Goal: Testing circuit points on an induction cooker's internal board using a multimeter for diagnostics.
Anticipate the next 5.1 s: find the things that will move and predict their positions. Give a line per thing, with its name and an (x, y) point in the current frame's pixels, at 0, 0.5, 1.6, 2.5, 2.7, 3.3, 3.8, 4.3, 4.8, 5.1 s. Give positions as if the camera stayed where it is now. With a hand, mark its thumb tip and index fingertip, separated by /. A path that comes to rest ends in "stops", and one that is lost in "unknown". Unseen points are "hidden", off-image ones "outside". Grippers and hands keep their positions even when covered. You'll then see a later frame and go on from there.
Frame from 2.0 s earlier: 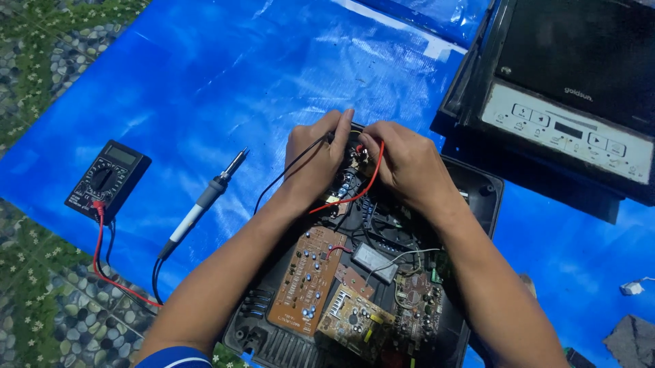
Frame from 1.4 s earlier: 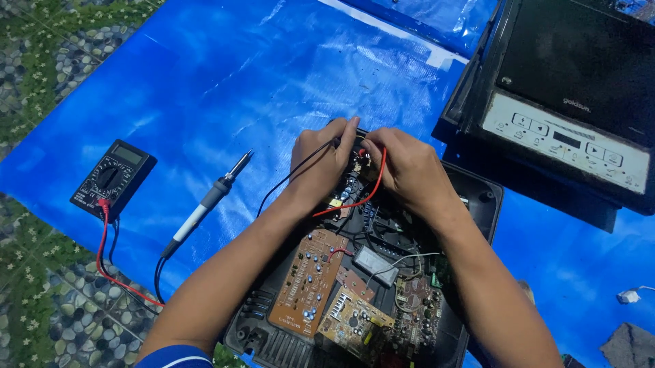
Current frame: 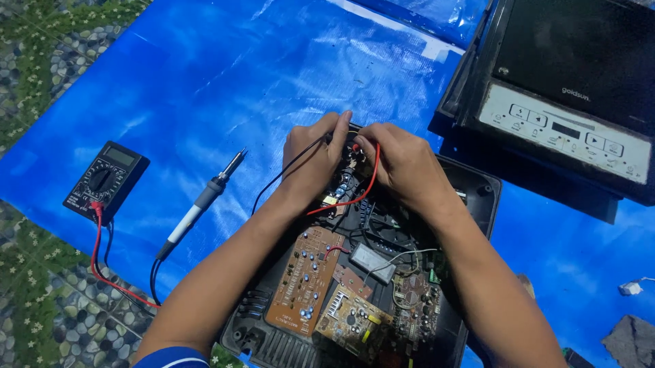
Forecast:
red multimeter probe: (358, 147) (360, 146) (360, 146) (360, 141) (361, 141) (360, 142) (357, 139) (377, 139) (387, 173) (382, 181)
black multimeter probe: (327, 137) (329, 134) (326, 135) (324, 131) (324, 132) (323, 132) (323, 135) (323, 135) (318, 134) (311, 126)
left hand: (348, 115)/(340, 139) (351, 115)/(340, 142) (346, 112)/(339, 139) (347, 106)/(338, 137) (346, 106)/(336, 135) (340, 107)/(338, 136) (338, 106)/(340, 135) (335, 110)/(338, 136) (329, 106)/(332, 138) (326, 100)/(330, 134)
right hand: (360, 141)/(360, 140) (363, 139)/(363, 138) (362, 139)/(363, 137) (365, 135)/(365, 133) (366, 133)/(365, 133) (368, 137)/(367, 137) (363, 143)/(363, 138) (381, 140)/(380, 138) (394, 177)/(391, 175) (390, 183)/(388, 183)

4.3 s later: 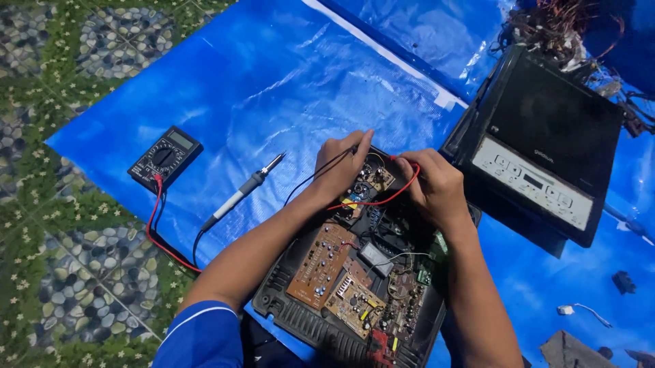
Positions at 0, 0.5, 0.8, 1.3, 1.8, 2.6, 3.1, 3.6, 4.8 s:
red multimeter probe: (397, 159) (399, 185) (394, 191) (392, 193) (391, 193) (388, 193) (384, 196) (386, 196) (402, 183)
black multimeter probe: (354, 148) (351, 147) (347, 140) (351, 150) (330, 173) (328, 175) (334, 178) (337, 180) (356, 167)
left hand: (369, 132)/(364, 151) (366, 129)/(359, 152) (365, 124)/(359, 149) (371, 144)/(364, 171) (346, 157)/(349, 179) (333, 155)/(342, 180) (339, 156)/(346, 183) (345, 157)/(349, 184) (368, 148)/(366, 170)
right hand: (400, 161)/(399, 159) (404, 189)/(402, 188) (400, 193)/(398, 193) (399, 194)/(397, 193) (398, 194)/(396, 193) (399, 196)/(397, 193) (393, 196)/(391, 195) (395, 195)/(393, 194) (412, 181)/(410, 182)

